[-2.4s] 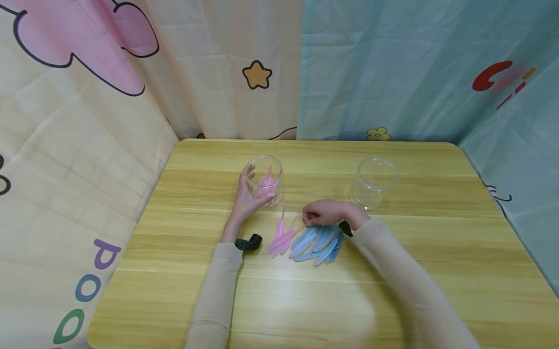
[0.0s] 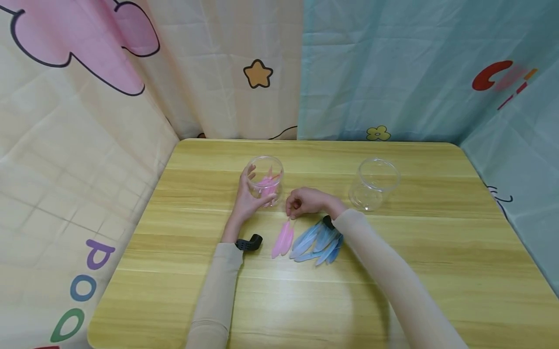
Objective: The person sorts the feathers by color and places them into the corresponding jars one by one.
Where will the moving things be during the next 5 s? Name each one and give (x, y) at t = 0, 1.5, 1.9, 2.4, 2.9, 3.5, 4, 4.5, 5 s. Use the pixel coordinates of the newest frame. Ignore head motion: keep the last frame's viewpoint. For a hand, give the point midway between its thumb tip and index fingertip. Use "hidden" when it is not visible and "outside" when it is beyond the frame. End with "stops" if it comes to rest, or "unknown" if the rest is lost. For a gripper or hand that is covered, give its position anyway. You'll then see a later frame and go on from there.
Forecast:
pink feather: (281, 238) (274, 171) (273, 170) (269, 185) hidden hidden hidden hidden hidden
pink feather: (287, 242) (287, 242) (287, 242) (287, 242) (287, 242) (285, 238) (283, 234) (275, 185) (273, 173)
right hand: (288, 218) (303, 180) (296, 173) (292, 173) (299, 218) (300, 222) (302, 220) (305, 187) (299, 174)

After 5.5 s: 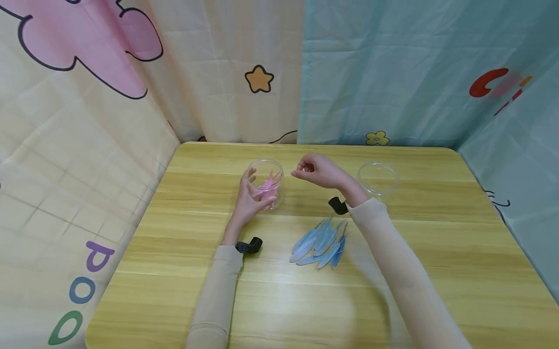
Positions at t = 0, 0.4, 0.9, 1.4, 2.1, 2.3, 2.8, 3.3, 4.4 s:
left hand: (261, 182) (262, 182) (262, 183) (261, 183) (262, 183) (262, 182) (260, 182) (254, 174) (321, 227)
right hand: (295, 175) (318, 168) (372, 164) (387, 176) (378, 183) stops

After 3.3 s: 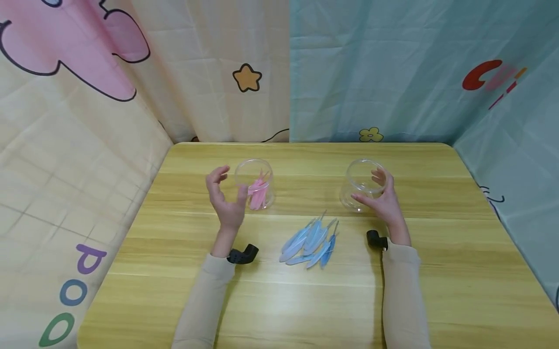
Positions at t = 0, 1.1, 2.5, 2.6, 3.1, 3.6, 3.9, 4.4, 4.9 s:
light blue feather: hidden (296, 237) (359, 170) (359, 175) (358, 199) stops
left hand: (237, 175) (311, 226) (352, 150) (355, 154) (340, 175) (323, 211) (316, 221) stops

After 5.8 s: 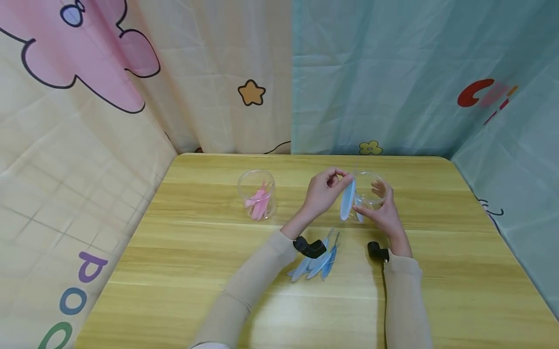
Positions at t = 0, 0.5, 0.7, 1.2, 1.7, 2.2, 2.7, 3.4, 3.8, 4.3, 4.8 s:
light blue feather: (346, 201) (366, 175) (367, 176) (362, 185) (324, 227) (311, 249) (309, 249) (307, 245) (326, 211) (356, 174) (354, 205)
light blue feather: (350, 197) (370, 174) (371, 175) (365, 183) (328, 224) (319, 250) stops
left hand: (350, 178) (363, 156) (364, 158) (356, 164) (331, 209) (319, 231) (323, 231) (323, 227) (336, 185) (349, 152) (345, 172)

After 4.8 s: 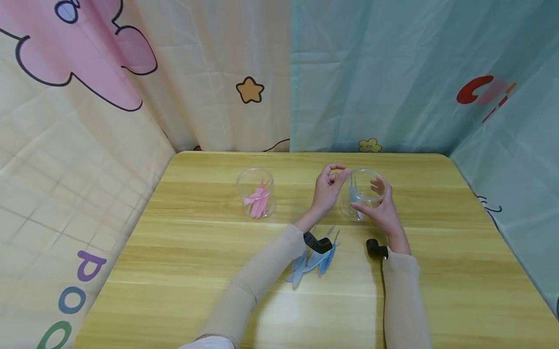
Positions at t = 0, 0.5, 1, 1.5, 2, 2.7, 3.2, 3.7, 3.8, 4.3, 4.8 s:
light blue feather: (317, 252) (317, 252) (317, 252) (319, 249) (319, 244) (347, 198) (355, 176) (357, 201) hidden hidden hidden
left hand: (345, 170) (328, 209) (331, 232) (329, 231) (330, 227) (349, 172) (347, 154) (343, 168) (338, 172) (328, 200) (331, 229)

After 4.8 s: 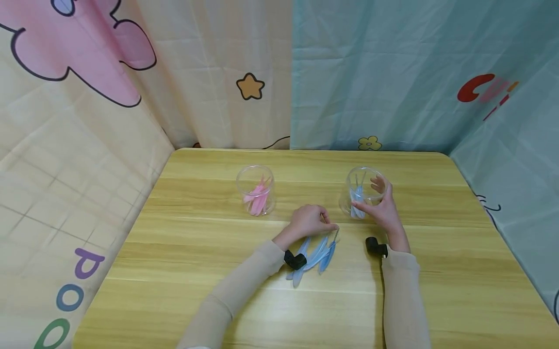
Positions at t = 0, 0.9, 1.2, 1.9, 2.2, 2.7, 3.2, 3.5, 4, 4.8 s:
light blue feather: (320, 248) (317, 247) (315, 247) (346, 205) (356, 179) (358, 182) (358, 200) hidden hidden hidden
left hand: (331, 228) (331, 231) (331, 231) (347, 175) (345, 155) (349, 162) (340, 180) (329, 200) (315, 229) (308, 231)

